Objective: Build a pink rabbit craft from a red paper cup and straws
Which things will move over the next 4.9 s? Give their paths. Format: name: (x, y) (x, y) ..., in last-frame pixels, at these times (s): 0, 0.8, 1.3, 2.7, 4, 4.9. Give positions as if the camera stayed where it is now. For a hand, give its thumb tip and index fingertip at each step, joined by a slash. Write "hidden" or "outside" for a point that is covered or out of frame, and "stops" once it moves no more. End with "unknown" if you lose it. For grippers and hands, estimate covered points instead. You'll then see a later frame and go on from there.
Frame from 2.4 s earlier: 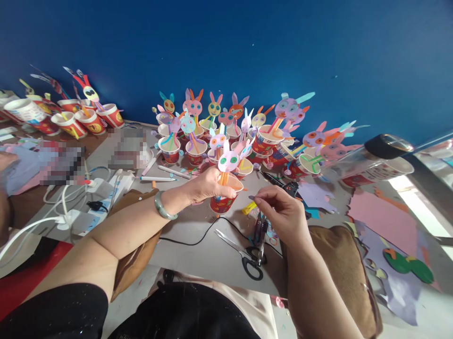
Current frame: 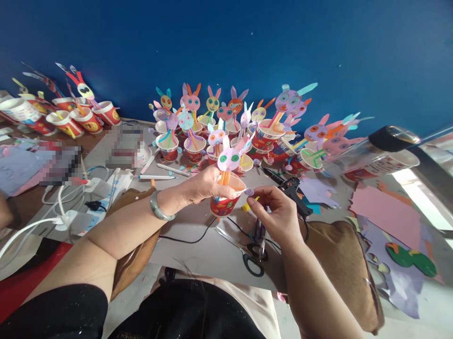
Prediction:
left hand: (239, 196)/(243, 174) (241, 206)/(245, 181) (241, 203)/(244, 177) (241, 198)/(241, 184) (241, 200)/(243, 180) (243, 206)/(246, 186)

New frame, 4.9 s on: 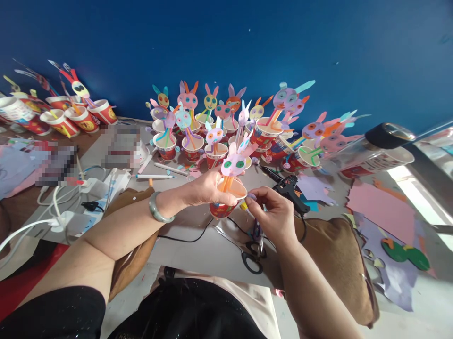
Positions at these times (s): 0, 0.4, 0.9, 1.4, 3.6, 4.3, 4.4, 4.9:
small purple paper circle: (251, 197) (251, 191) (251, 193) (251, 193) (254, 181) stops
left hand: (242, 204)/(244, 184) (240, 197)/(243, 179) (241, 201)/(243, 176) (240, 202)/(242, 184) (240, 187)/(246, 167) unknown
right hand: (247, 197)/(247, 200) (248, 196)/(247, 196) (250, 195)/(249, 200) (249, 195)/(247, 199) (261, 204)/(256, 201) (264, 199)/(265, 201) (266, 199)/(267, 202) (258, 191)/(263, 192)

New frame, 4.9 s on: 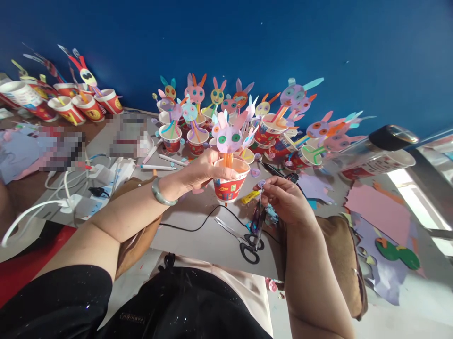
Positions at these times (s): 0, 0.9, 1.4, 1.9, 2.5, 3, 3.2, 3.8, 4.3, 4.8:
red paper cup with pink rabbit: (229, 177) (229, 178) (229, 176) (228, 176) (227, 176) (225, 172) (224, 170) stops
small purple paper circle: (255, 172) (255, 173) (255, 173) (254, 172) (253, 172) (251, 166) (249, 164) (247, 161) stops
small purple paper circle: (260, 186) (258, 189) (255, 187) (254, 191) (248, 191) hidden hidden hidden hidden hidden
right hand: (261, 185)/(264, 187) (258, 189)/(265, 188) (252, 188)/(255, 185) (251, 188)/(252, 187) (248, 191)/(246, 188) (239, 194)/(238, 195) (228, 195)/(227, 197) (238, 192)/(236, 193) (255, 190)/(250, 189) (238, 195)/(239, 196)

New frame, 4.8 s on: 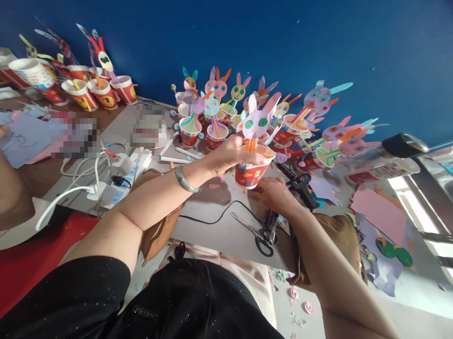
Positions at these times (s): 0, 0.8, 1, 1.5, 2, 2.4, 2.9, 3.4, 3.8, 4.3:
right hand: (252, 192)/(252, 193) (263, 191)/(261, 189) (269, 204)/(265, 205) (270, 209)/(263, 210) (253, 188)/(252, 191) (248, 187)/(249, 190) (248, 186)/(247, 190) (255, 189)/(253, 190) (297, 193)/(307, 188) (302, 191)/(308, 188)

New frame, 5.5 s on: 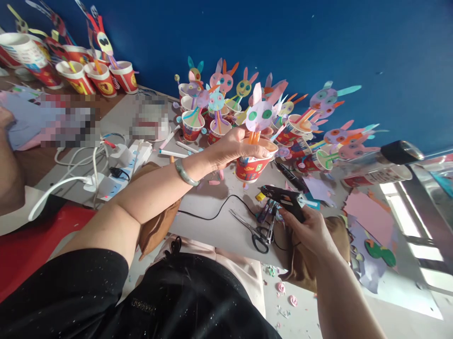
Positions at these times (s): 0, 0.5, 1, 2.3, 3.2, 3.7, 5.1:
black hot glue gun: (285, 200) (388, 198) (358, 210) (275, 197) (264, 194) (264, 194) (270, 193)
left hand: (270, 152)/(274, 140) (269, 155)/(274, 132) (268, 155)/(272, 142) (269, 144)/(272, 133) stops
right hand: (278, 209)/(288, 219) (348, 202)/(356, 222) (330, 219)/(332, 223) (265, 204)/(268, 212) (257, 199)/(266, 214) (256, 200)/(268, 214) (261, 197)/(269, 216)

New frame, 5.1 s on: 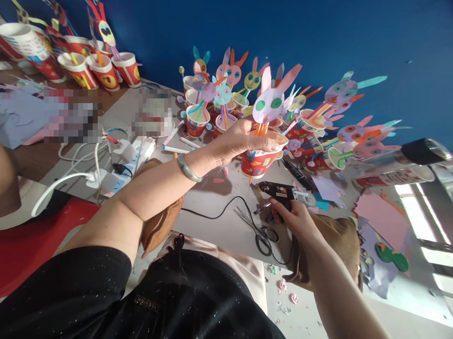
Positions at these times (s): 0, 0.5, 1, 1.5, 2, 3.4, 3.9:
red paper cup with pink rabbit: (261, 152) (262, 151) (265, 168) (261, 180) stops
black hot glue gun: (278, 193) (289, 195) (326, 205) (322, 206) (321, 205) (310, 183) (339, 188)
small purple paper circle: (293, 144) (294, 145) (301, 170) (295, 192) (291, 192) (289, 187) (288, 189)
left hand: (281, 143)/(282, 126) (280, 145)/(281, 127) (276, 162)/(293, 157) (270, 179)/(292, 172) (270, 178)/(293, 170) (272, 177)/(288, 169) (272, 178)/(287, 169)
right hand: (268, 197)/(275, 216) (277, 199)/(279, 213) (300, 206)/(301, 207) (299, 206)/(300, 204) (297, 205)/(301, 203) (308, 192)/(319, 186) (315, 175)/(312, 177)

